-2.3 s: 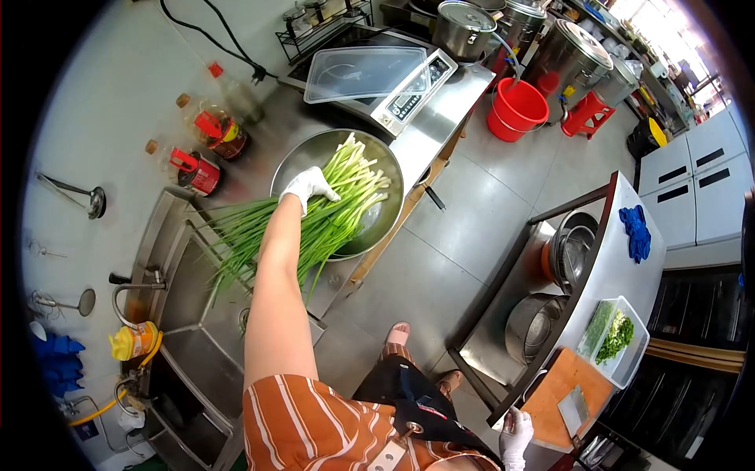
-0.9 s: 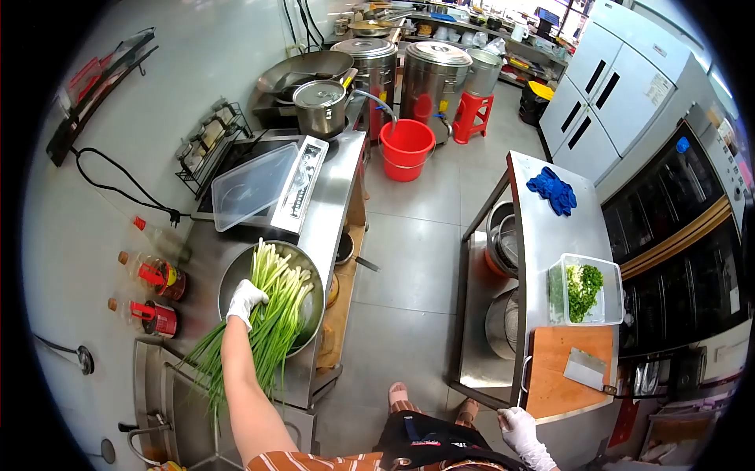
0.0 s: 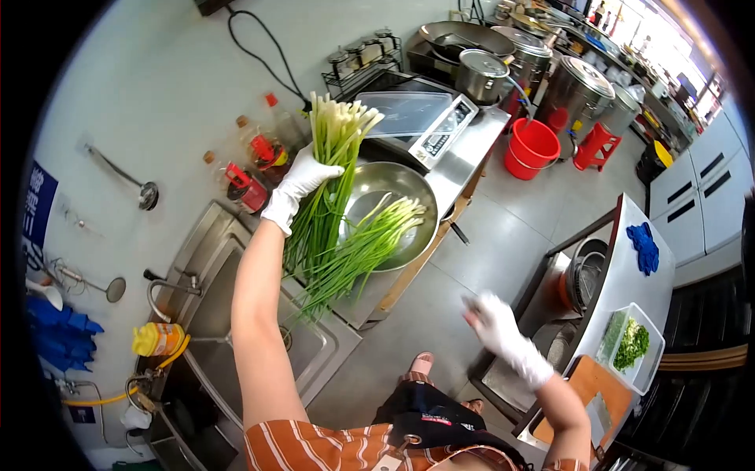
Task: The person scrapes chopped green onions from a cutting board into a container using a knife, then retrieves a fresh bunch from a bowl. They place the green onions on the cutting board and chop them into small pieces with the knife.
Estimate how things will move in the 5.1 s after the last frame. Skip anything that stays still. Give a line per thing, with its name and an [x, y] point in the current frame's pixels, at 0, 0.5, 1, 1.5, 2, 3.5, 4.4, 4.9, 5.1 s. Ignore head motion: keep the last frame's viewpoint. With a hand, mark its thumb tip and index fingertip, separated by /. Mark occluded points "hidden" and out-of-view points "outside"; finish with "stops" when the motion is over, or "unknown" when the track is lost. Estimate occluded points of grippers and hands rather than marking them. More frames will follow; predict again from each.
large bunch of green onions: [323, 183] [303, 169] [285, 162] [308, 184] [317, 182] [206, 237] [647, 397] [631, 409] [609, 403]
cleaver with wooden handle: [598, 422] [598, 422] [598, 422] [598, 422] [598, 422] [598, 422] [608, 426] [614, 435] [614, 435]
few green onion stalks: hidden hidden hidden [357, 163] [365, 181] [410, 298] hidden hidden hidden
left hand: [341, 169]/[340, 147] [319, 150]/[310, 121] [314, 135]/[314, 109] [330, 155]/[331, 140] [331, 153]/[328, 144] [142, 166]/[161, 143] [660, 398]/[658, 382] [641, 412]/[640, 405] [619, 413]/[619, 402]
right hand: [465, 318]/[470, 305] [286, 150]/[285, 128] [302, 122]/[288, 102] [351, 146]/[347, 140] [364, 160]/[361, 160] [441, 317]/[437, 304] [618, 438]/[621, 431] [616, 433]/[611, 409] [591, 422]/[588, 409]

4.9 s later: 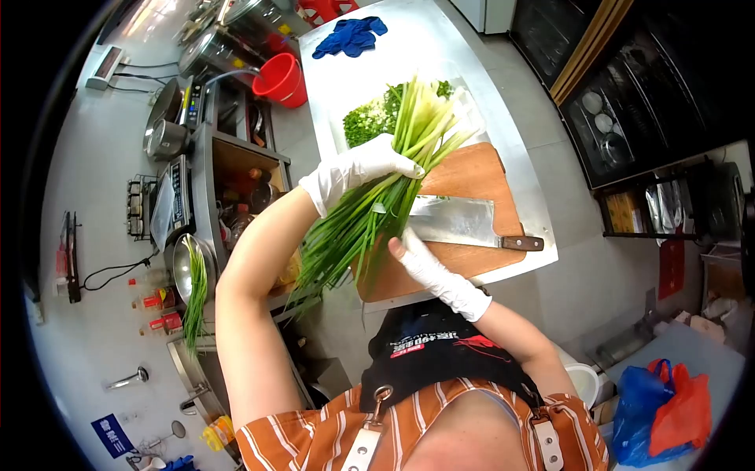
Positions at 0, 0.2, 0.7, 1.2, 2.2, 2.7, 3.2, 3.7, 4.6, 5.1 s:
large bunch of green onions: [377, 194] [385, 206] [375, 213] [379, 215] [397, 223] [399, 224] [404, 224] [402, 227] [405, 221] [405, 220]
cleaver with wooden handle: [462, 223] [462, 223] [457, 228] [480, 240] [502, 213] [496, 209] [490, 206] [488, 197] stops
left hand: [417, 173]/[423, 162] [425, 196]/[421, 182] [433, 217]/[417, 168] [426, 205]/[412, 168] [456, 242]/[441, 169] [449, 218]/[432, 176] [463, 230]/[436, 170] [464, 216]/[441, 175] [460, 208]/[445, 176] [459, 208]/[444, 177]
right hand: [389, 241]/[390, 210] [385, 246]/[392, 229] [503, 257]/[505, 234] [549, 274]/[551, 262] [519, 270]/[516, 273] [518, 268]/[515, 264] [511, 262]/[510, 251] [515, 252]/[514, 247] [508, 247]/[509, 241] [513, 253]/[514, 246]

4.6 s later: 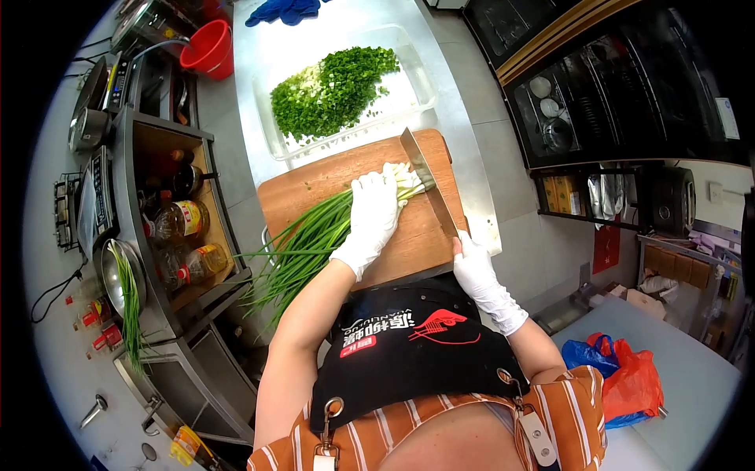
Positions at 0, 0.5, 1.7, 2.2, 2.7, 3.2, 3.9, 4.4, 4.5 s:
cleaver with wooden handle: [429, 185] [434, 190] [437, 189] [437, 199] [437, 188] [433, 197] [432, 187] [421, 185] [423, 183]
right hand: [454, 242]/[455, 235] [462, 250]/[461, 242] [464, 251]/[464, 248] [459, 257]/[461, 253] [458, 247]/[459, 251] [455, 257]/[457, 249] [456, 248]/[456, 249] [445, 247]/[448, 244] [445, 239]/[447, 238]

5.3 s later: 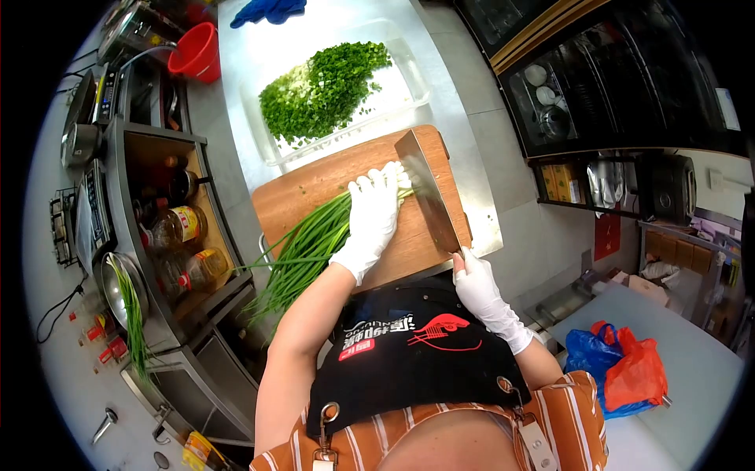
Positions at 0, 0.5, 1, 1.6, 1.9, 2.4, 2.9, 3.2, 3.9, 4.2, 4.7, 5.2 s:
large bunch of green onions: [339, 217] [332, 223] [328, 230] [334, 219] stops
cleaver with wooden handle: [429, 194] [418, 186] [424, 193] [428, 190] [428, 198] [413, 180] [424, 183] [423, 181] [415, 184] [417, 187] [425, 191] [416, 183]
right hand: [452, 253]/[453, 252] [442, 242]/[442, 241] [447, 249]/[448, 246] [453, 254]/[455, 250] [452, 258]/[454, 257] [435, 239]/[441, 237] [450, 248]/[454, 247] [449, 247]/[453, 243] [437, 243]/[443, 243] [438, 242]/[444, 243] [452, 255]/[455, 251] [440, 247]/[445, 244]

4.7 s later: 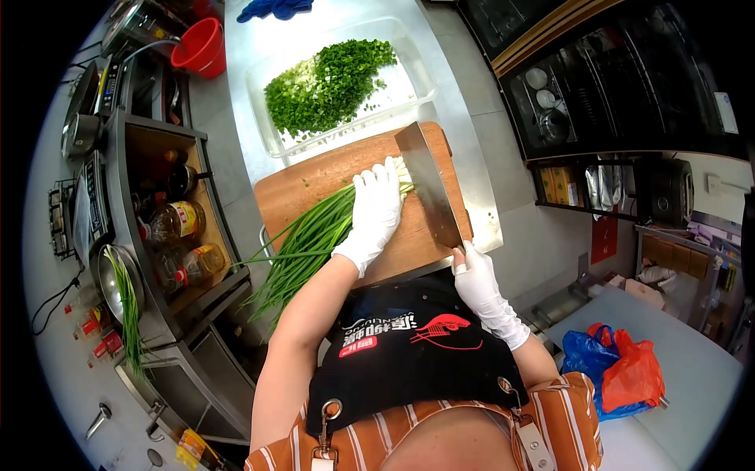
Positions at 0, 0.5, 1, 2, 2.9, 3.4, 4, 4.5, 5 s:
cleaver with wooden handle: [429, 187] [420, 180] [424, 196] [422, 190] [414, 180] [430, 202] [427, 196] [421, 196] [413, 181]
right hand: [455, 251]/[458, 247] [443, 243]/[448, 241] [444, 251]/[449, 249] [444, 254]/[450, 251] [436, 244]/[443, 238] [451, 258]/[456, 250] [452, 257]/[457, 253] [442, 255]/[449, 251] [435, 239]/[442, 235]

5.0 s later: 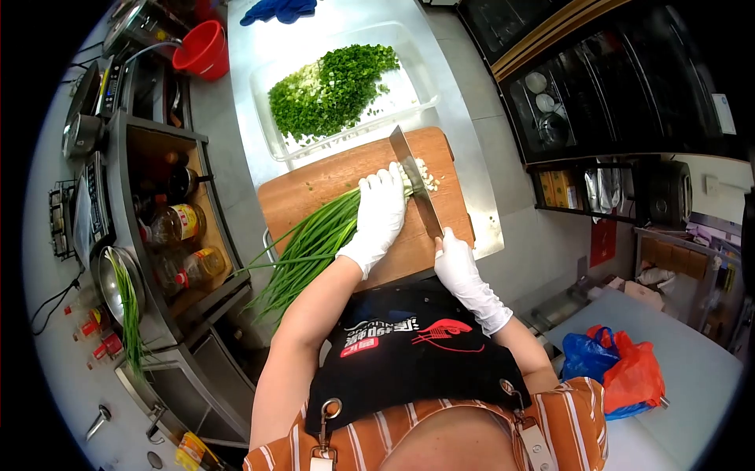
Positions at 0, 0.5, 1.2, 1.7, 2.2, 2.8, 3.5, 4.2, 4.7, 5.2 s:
cleaver with wooden handle: [416, 185] [430, 190] [419, 189] [418, 186] [424, 188] [418, 192] [428, 195] [424, 189] [423, 203] [417, 199]
right hand: [438, 243]/[444, 239] [454, 252]/[459, 245] [443, 252]/[450, 251] [441, 243]/[446, 235] [450, 251]/[456, 247] [444, 256]/[450, 252] [450, 253]/[456, 246] [452, 251]/[456, 246] [449, 260]/[456, 260] [442, 259]/[448, 257]

